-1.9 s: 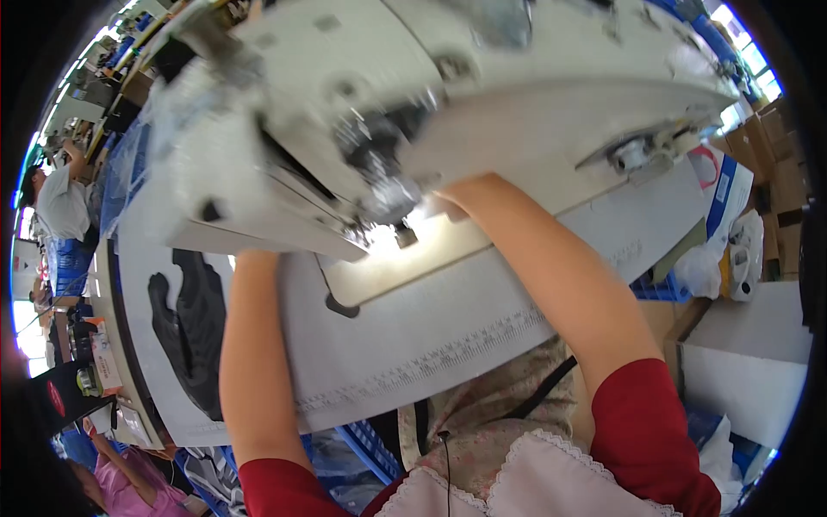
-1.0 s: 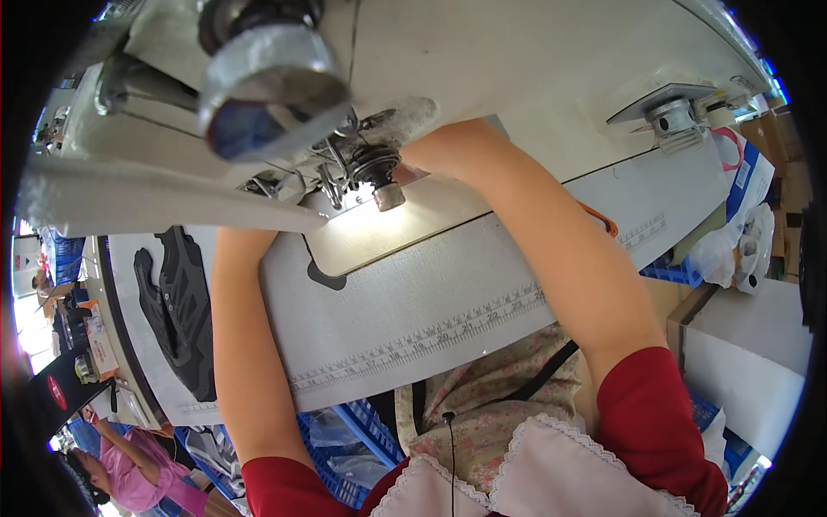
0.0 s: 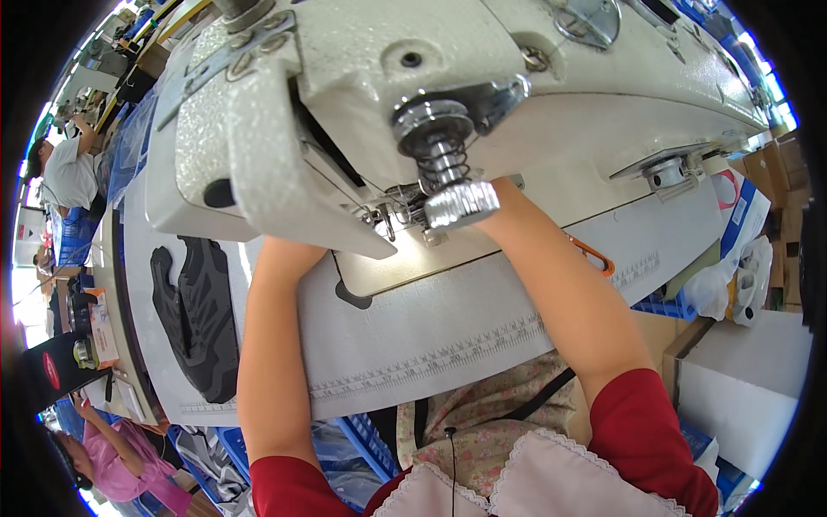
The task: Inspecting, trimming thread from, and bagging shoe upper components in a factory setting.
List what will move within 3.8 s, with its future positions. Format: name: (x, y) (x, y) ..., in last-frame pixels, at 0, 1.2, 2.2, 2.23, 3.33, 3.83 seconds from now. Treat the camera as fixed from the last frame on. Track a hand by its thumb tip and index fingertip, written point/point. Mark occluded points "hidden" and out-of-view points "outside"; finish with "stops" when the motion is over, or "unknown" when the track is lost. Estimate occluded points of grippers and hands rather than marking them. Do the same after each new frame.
left hand: (334, 222)/(328, 211) (353, 215)/(347, 182) (346, 216)/(342, 191) (346, 215)/(342, 191) unknown
right hand: (408, 198)/(420, 187) (412, 193)/(422, 181) (415, 206)/(418, 196) (415, 207)/(418, 196) (430, 191)/(431, 176) (431, 186)/(432, 169)

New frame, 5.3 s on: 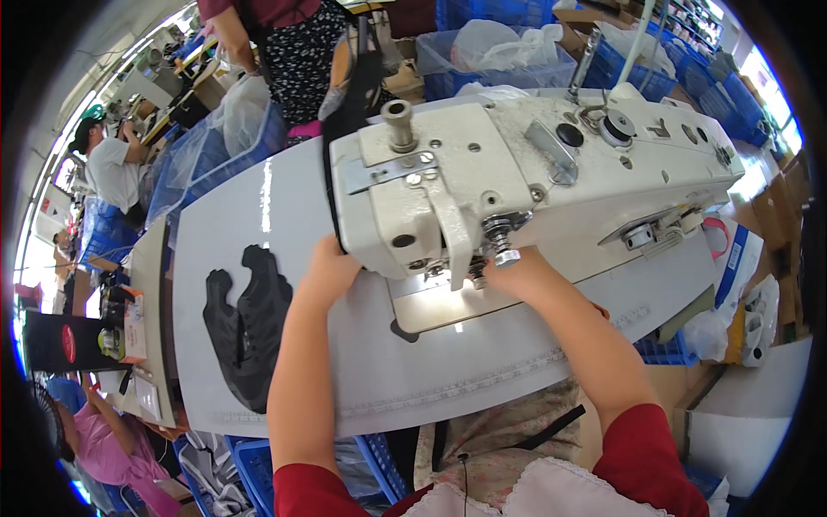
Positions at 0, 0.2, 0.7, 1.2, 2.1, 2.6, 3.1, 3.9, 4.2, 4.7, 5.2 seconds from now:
black shoe upper: (341, 129) (327, 242) (302, 393) (363, 426) (388, 443) (409, 422) (429, 414) (429, 412) (428, 413) (429, 410) (424, 406)
orange thread snips: (602, 311) (602, 311) (602, 311) (602, 311) (602, 311) (602, 311) (577, 301) (498, 476) (496, 470) (505, 462) (514, 461)
left hand: (369, 248)/(363, 230) (326, 294)/(327, 274) (254, 386)/(289, 431) (348, 462)/(347, 431) (375, 462)/(382, 438) (404, 461)/(403, 436) (428, 457)/(425, 435) (446, 449)/(442, 429) (449, 451)/(447, 432) (451, 450)/(451, 434) (456, 449)/(453, 433)
right hand: (474, 274)/(477, 264) (446, 342)/(442, 325) (349, 406)/(336, 380) (392, 435)/(378, 419) (416, 444)/(410, 424) (479, 381)/(476, 354) (581, 304)/(582, 299) (497, 457)/(502, 437) (490, 457)/(494, 433) (493, 454)/(498, 427) (507, 451)/(507, 419)

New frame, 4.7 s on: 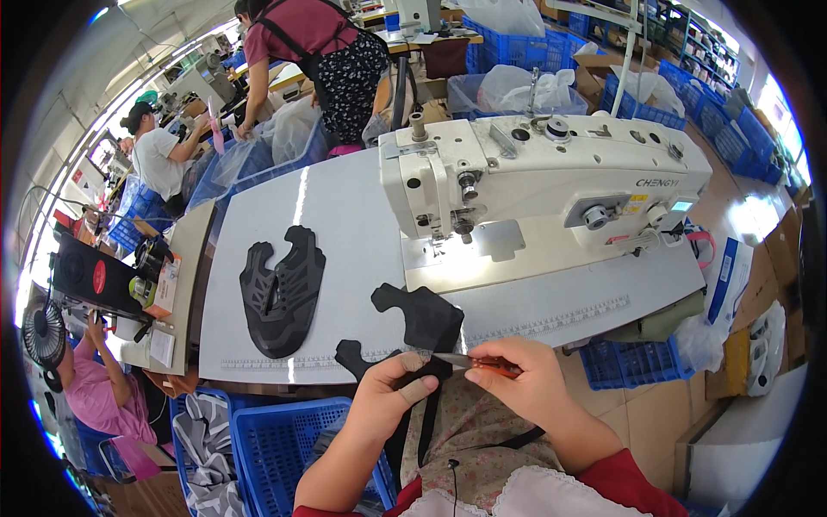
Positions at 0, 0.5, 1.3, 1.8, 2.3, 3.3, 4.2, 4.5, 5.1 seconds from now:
black shoe upper: (421, 340) (418, 340) (414, 339) (419, 333) (387, 331) (440, 327) stops
orange thread snips: (476, 364) (483, 360) (478, 353) (490, 323) (499, 324) (469, 337) (460, 350) (489, 350) (479, 354)
left hand: (436, 381)/(437, 366) (440, 384)/(439, 370) (444, 381)/(438, 371) (425, 371)/(423, 358) (364, 342)/(374, 326) (436, 362)/(440, 330) (433, 364)/(426, 347) stops
right hand: (470, 380)/(476, 357) (481, 373)/(484, 348) (482, 367)/(482, 350) (490, 340)/(489, 319) (506, 334)/(497, 318) (449, 372)/(451, 324) (454, 374)/(454, 325) (485, 366)/(486, 331) (477, 369)/(476, 340)

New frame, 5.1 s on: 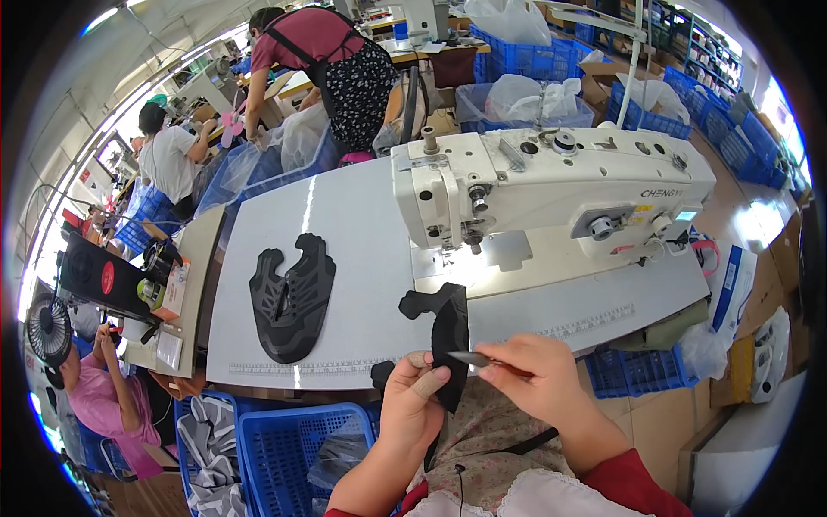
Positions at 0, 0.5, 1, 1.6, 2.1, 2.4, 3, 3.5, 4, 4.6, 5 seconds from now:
black shoe upper: (447, 341) (333, 294) (278, 307) hidden hidden hidden hidden hidden hidden hidden hidden
stack of black shoe uppers: (292, 302) (292, 302) (292, 302) (292, 302) (291, 304) (295, 297) (290, 296) (287, 296) (281, 301) (299, 355) (317, 389)
orange thread snips: (486, 362) (525, 343) (528, 332) (532, 313) (565, 300) stops
pale rubber band: hidden hidden hidden hidden hidden (662, 258) (614, 266) hidden hidden hidden (426, 380)
left hand: (444, 373)/(431, 358) (282, 292)/(287, 271) (277, 354)/(276, 347) (279, 362)/(276, 357) (265, 349)/(252, 346) (270, 340)/(256, 334) (281, 337)/(258, 324) (293, 339)/(264, 325) (296, 349)/(268, 332) (306, 402)/(311, 388) (304, 421)/(319, 398)
right hand: (484, 377)/(483, 348) (512, 358)/(518, 326) (516, 344)/(520, 318) (528, 323)/(534, 303) (624, 281)/(628, 280) (660, 258)/(665, 254) (612, 270)/(617, 268) (350, 330)/(350, 324) (311, 337)/(300, 323) (352, 388)/(333, 377) (415, 393)/(409, 384)

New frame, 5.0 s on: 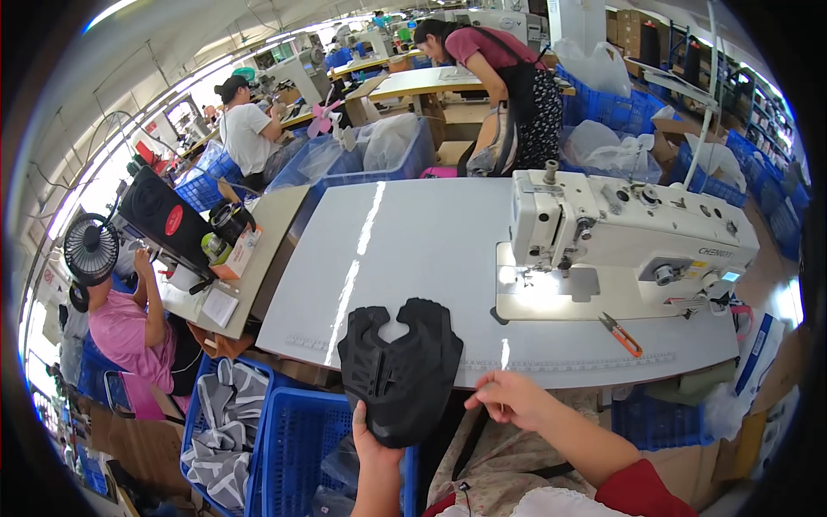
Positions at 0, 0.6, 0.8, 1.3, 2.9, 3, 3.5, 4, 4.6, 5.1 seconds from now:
stack of black shoe uppers: (399, 371) (419, 383) (431, 390) (437, 402) (432, 413) (430, 415) (433, 419) (433, 423) (440, 456) (420, 417)
pale rubber band: (492, 385) (524, 418) (505, 433) hidden (494, 425) (493, 423) (492, 417) (493, 418) (494, 456) (472, 417)
left hand: (361, 404)/(380, 384) (367, 410)/(392, 383) (378, 422)/(408, 390) (370, 421)/(412, 394) (410, 450)/(430, 427) (414, 456)/(430, 431) (420, 464)/(429, 439) (396, 458)/(428, 435) (391, 481)/(434, 467) (388, 459)/(391, 429)
right hand: (481, 395)/(474, 387) (519, 412)/(503, 413) (499, 423)/(470, 422) (482, 422)/(470, 409) (468, 432)/(492, 393) (466, 434)/(487, 397) (466, 421)/(475, 416) (476, 407)/(472, 406) (471, 459)/(460, 449) (442, 428)/(437, 407)

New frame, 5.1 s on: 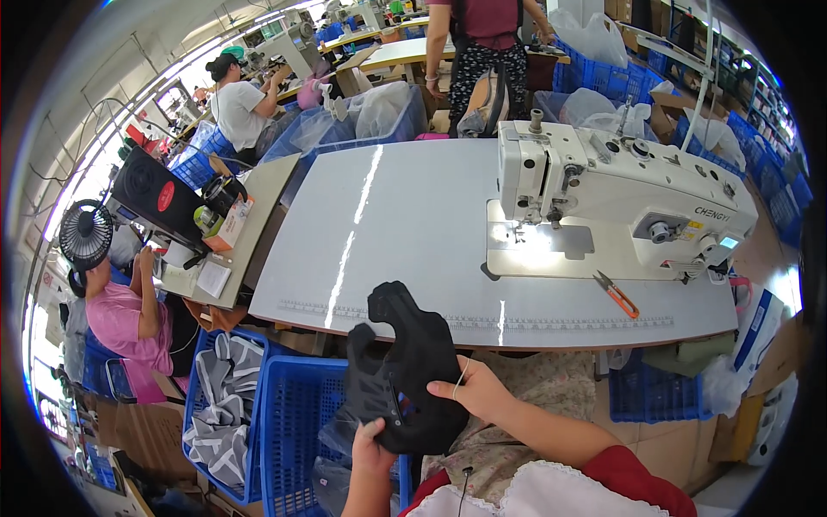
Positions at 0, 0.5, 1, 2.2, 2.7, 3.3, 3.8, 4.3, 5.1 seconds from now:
stack of black shoe uppers: (406, 375) (395, 387) (411, 412) (364, 409) (360, 430) (431, 416) (434, 418) (391, 426) (383, 446)
pale rubber band: (461, 377) (439, 398) (394, 419) (370, 409) (375, 409) (455, 385) (458, 381) (411, 396) (368, 429)
clear plastic bag: (337, 434) (337, 434) (337, 434) (337, 434) (337, 434) (354, 420) (328, 417) (253, 413) (277, 428)
left hand: (378, 424)/(381, 392) (432, 415)/(430, 414) (339, 409)/(344, 414) (354, 410)/(358, 414) (312, 410)/(317, 400) (424, 399)/(418, 400) (368, 423)/(373, 423) (293, 423)/(301, 421) (329, 414)/(337, 409)
right hand: (431, 389)/(425, 367) (435, 410)/(413, 381) (449, 423)/(432, 403) (408, 421)/(389, 402) (387, 401)/(360, 399) (451, 400)/(445, 381) (458, 393)/(444, 381) (418, 404)/(399, 397) (382, 433)/(371, 425)

